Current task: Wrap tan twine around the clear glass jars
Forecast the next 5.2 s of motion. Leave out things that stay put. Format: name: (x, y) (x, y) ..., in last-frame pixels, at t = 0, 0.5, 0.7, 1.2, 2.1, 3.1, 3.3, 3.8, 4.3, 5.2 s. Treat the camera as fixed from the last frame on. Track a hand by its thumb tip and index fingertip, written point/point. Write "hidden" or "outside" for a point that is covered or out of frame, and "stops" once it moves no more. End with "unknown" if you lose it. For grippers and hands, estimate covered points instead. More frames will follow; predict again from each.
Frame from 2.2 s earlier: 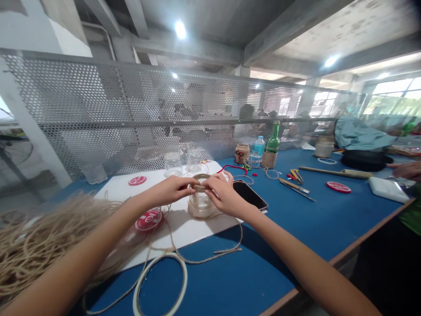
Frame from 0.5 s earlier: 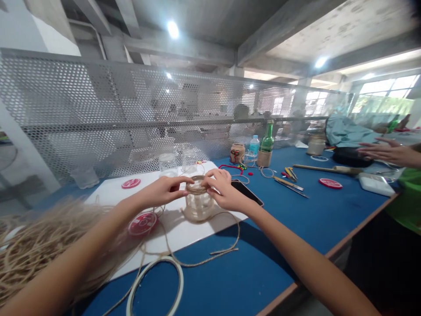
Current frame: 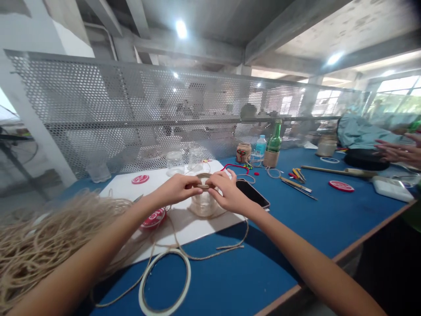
left hand: (202, 191)/(199, 191) (197, 190)/(199, 187) (199, 191)/(198, 191) (197, 190)/(202, 183) (199, 190)/(203, 184) (201, 189)/(203, 188) (200, 191)/(205, 181) (199, 190)/(200, 185) (200, 192)/(204, 180) (203, 190)/(203, 183)

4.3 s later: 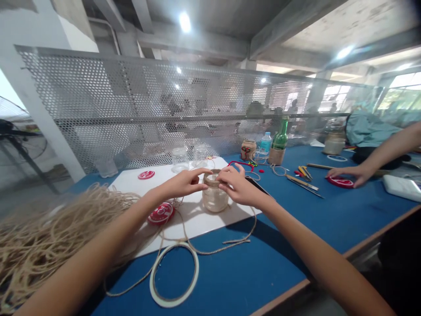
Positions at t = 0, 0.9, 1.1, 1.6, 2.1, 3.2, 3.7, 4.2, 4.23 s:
left hand: (207, 187)/(211, 176) (210, 186)/(210, 179) (205, 185)/(209, 175) (205, 183)/(209, 178) (205, 189)/(213, 174) (208, 189)/(210, 185) (203, 185)/(208, 176) (208, 184)/(210, 180) (209, 185)/(210, 181)
right hand: (221, 185)/(219, 189) (221, 183)/(219, 187) (223, 183)/(221, 188) (221, 181)/(212, 177) (219, 186)/(219, 188) (218, 187)/(218, 189) (225, 184)/(221, 186) (220, 185)/(217, 184) (220, 185)/(217, 185)

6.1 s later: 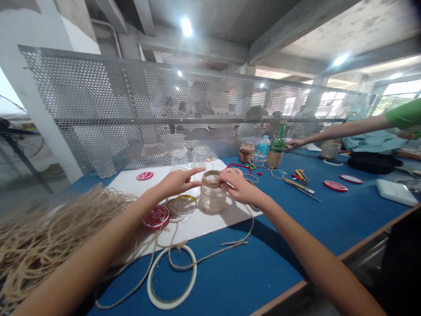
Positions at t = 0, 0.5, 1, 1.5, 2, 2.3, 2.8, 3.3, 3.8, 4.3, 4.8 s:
tan twine strand: (178, 204) (182, 203) (184, 204) (184, 205) (183, 203) (183, 204) (182, 206) (182, 204) (184, 205) stops
left hand: (201, 183)/(204, 170) (199, 182)/(208, 174) (204, 183)/(209, 181) (207, 186)/(211, 181) (205, 186)/(208, 180) (206, 187)/(208, 181) (205, 188)/(209, 181) (199, 189)/(205, 173) (202, 185)/(210, 172) (206, 185)/(211, 180) (206, 189)/(210, 176)
right hand: (224, 185)/(218, 188) (225, 184)/(216, 186) (224, 184)/(214, 181) (221, 186)/(217, 188) (224, 184)/(218, 186) (219, 188)/(214, 184) (216, 189)/(212, 189) (223, 186)/(218, 186) (225, 184)/(218, 184) (221, 185)/(215, 182) (222, 188)/(218, 187)

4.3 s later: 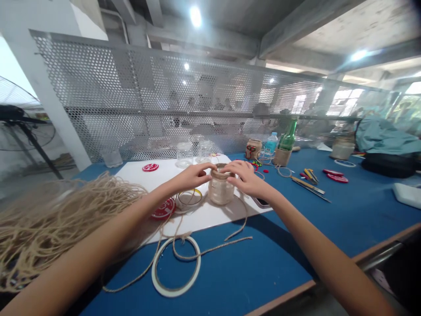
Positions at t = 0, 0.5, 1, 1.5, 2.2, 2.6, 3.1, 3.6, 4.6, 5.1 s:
left hand: (212, 177)/(217, 172) (212, 182)/(217, 169) (206, 180)/(212, 163) (213, 181)/(216, 173) (205, 178)/(210, 165) (207, 177)/(214, 165) (210, 177)/(216, 170) (212, 182)/(217, 167) (213, 181)/(220, 173) (214, 183)/(220, 174)
right hand: (227, 178)/(221, 175) (229, 182)/(224, 180) (230, 183)/(225, 180) (229, 181)/(225, 178) (237, 179)/(231, 183) (234, 178)/(228, 181) (233, 178)/(223, 175) (225, 181)/(226, 183) (234, 185)/(232, 185) (225, 185)/(226, 187)

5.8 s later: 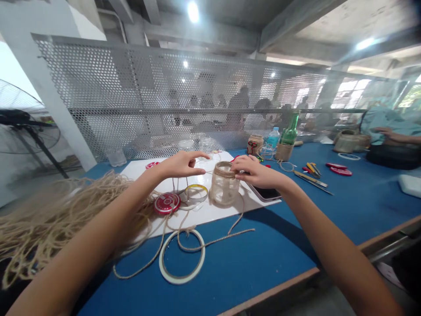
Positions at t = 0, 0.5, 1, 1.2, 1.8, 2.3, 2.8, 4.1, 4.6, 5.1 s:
tan twine strand: (187, 186) (196, 191) (197, 191) (198, 191) (196, 190) (198, 191) (201, 193) (196, 191) stops
left hand: (205, 173)/(209, 160) (209, 177)/(221, 164) (210, 175)/(220, 167) (211, 175)/(220, 170) (214, 177)/(219, 164) (215, 178)/(217, 173) (221, 181)/(224, 173) (215, 179)/(220, 168) stops
right hand: (235, 176)/(232, 178) (236, 178)/(232, 179) (237, 178)/(230, 177) (232, 181)/(224, 175) (228, 180)/(227, 181) (232, 181)/(229, 179) (226, 178)/(231, 182) (236, 178)/(232, 179) (225, 181)/(228, 182) (224, 183)/(228, 182)

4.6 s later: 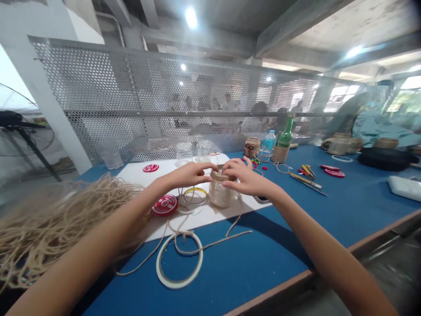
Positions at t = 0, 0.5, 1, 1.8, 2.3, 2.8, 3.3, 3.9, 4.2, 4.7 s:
left hand: (213, 180)/(217, 172) (213, 180)/(218, 171) (212, 184)/(219, 165) (211, 181)/(216, 161) (212, 181)/(217, 172) (214, 181)/(217, 175) (216, 183)/(218, 181) (213, 184)/(216, 176) (210, 181)/(217, 166) (213, 181)/(215, 174)
right hand: (223, 184)/(225, 184) (222, 186)/(225, 185) (225, 183)/(225, 184) (229, 184)/(225, 183) (232, 182)/(226, 180) (222, 184)/(225, 185) (223, 186)/(220, 182) (219, 183)/(222, 185) (225, 182)/(225, 182) (227, 184)/(226, 182)

